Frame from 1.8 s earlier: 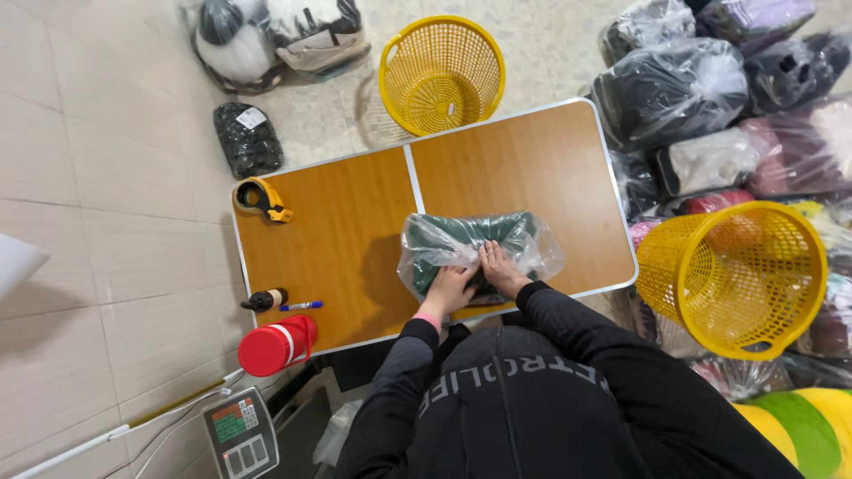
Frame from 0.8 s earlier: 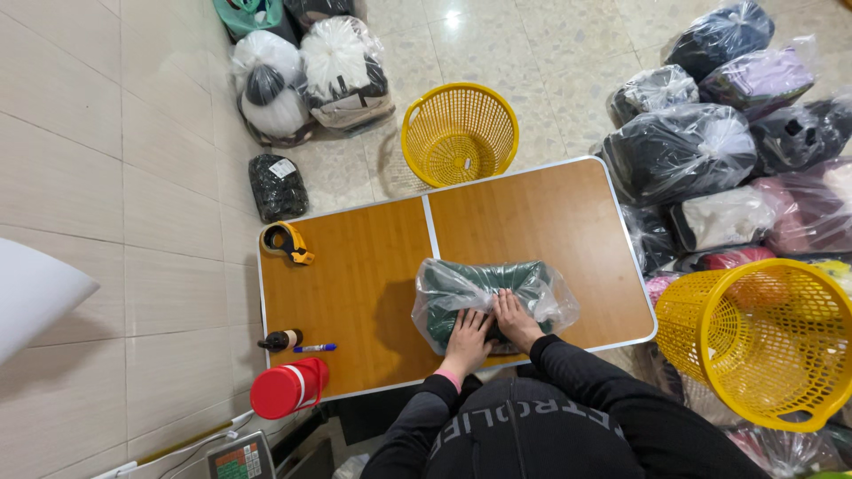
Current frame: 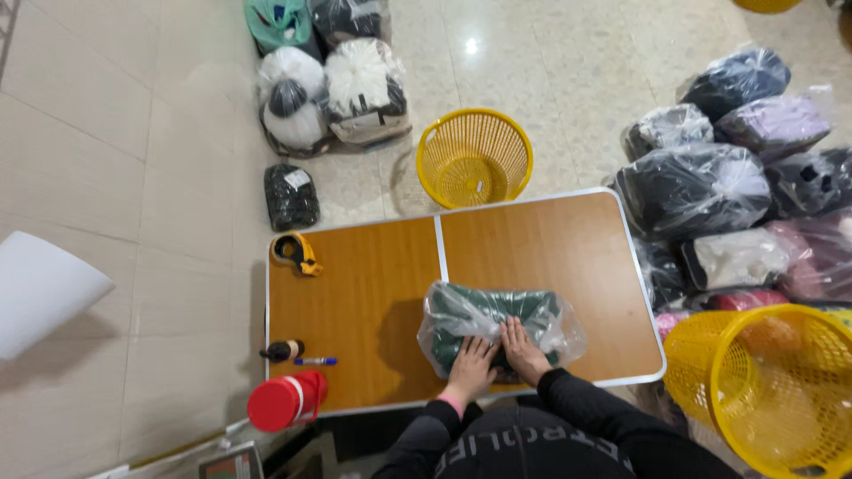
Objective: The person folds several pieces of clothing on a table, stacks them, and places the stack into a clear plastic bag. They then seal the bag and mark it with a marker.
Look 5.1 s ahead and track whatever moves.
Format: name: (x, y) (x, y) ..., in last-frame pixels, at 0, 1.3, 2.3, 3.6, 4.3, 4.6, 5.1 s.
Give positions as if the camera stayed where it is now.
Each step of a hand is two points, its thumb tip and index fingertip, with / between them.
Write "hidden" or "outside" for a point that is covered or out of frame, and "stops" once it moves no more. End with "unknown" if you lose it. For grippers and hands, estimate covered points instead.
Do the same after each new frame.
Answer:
left hand: (498, 367)/(498, 335) (494, 372)/(499, 343) (509, 380)/(505, 342) (482, 342)/(483, 316) (436, 322)/(454, 316) (461, 332)/(465, 331) (468, 315)/(467, 314)
right hand: (512, 339)/(502, 313) (515, 350)/(505, 324) (510, 337)/(506, 331) (513, 349)/(503, 323) (512, 348)/(501, 324) (511, 350)/(500, 327) (513, 355)/(498, 331)

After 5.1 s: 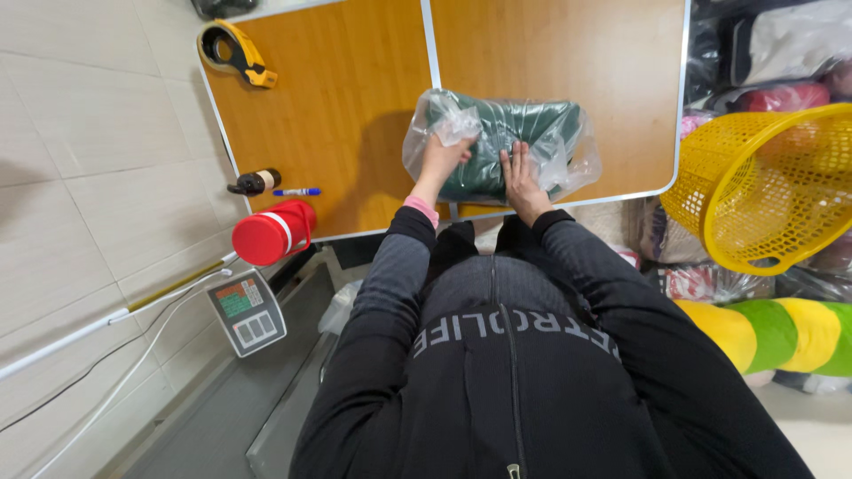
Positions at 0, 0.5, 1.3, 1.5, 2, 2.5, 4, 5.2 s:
clear plastic bag of green clothes: (501, 146) (496, 145) (514, 142) (517, 142) (522, 149) (522, 145) (491, 138) (491, 138)
blue and white marker: (297, 192) (297, 192) (297, 192) (297, 192) (297, 203) (294, 197) (514, 150) (624, 183)
left hand: (473, 136)/(471, 133) (478, 145)/(476, 157) (428, 184)/(428, 183) (390, 184)/(390, 183) (329, 188)/(299, 198) (319, 179)/(293, 188) (497, 181)/(501, 180) (631, 224)/(631, 187)
right hand: (519, 182)/(506, 156) (516, 180)/(503, 153) (526, 173)/(516, 146) (527, 177)/(517, 146) (525, 193)/(516, 151) (514, 208)/(510, 164) (532, 191)/(517, 165) (656, 188)/(634, 181)

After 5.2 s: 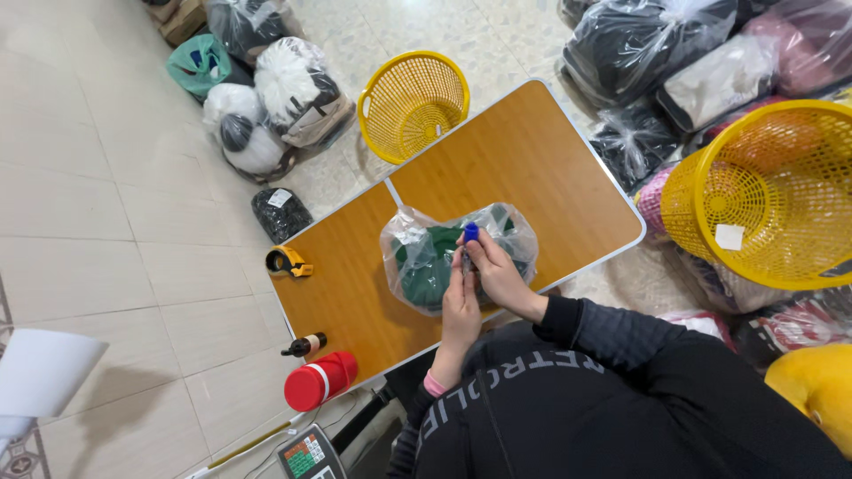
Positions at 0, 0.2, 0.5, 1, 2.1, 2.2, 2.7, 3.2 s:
blue and white marker: (470, 249) (440, 263) (387, 282) (338, 315) (333, 269) stops
left hand: (468, 274)/(461, 249) (442, 286)/(439, 261) (401, 302)/(401, 279) (364, 322)/(367, 302) (361, 288)/(369, 282) (362, 285)/(371, 285) stops
right hand: (469, 242)/(458, 244) (448, 255)/(438, 257) (407, 270)/(398, 272) (378, 290)/(370, 292) (368, 254)/(362, 258) (367, 251)/(361, 255) stops

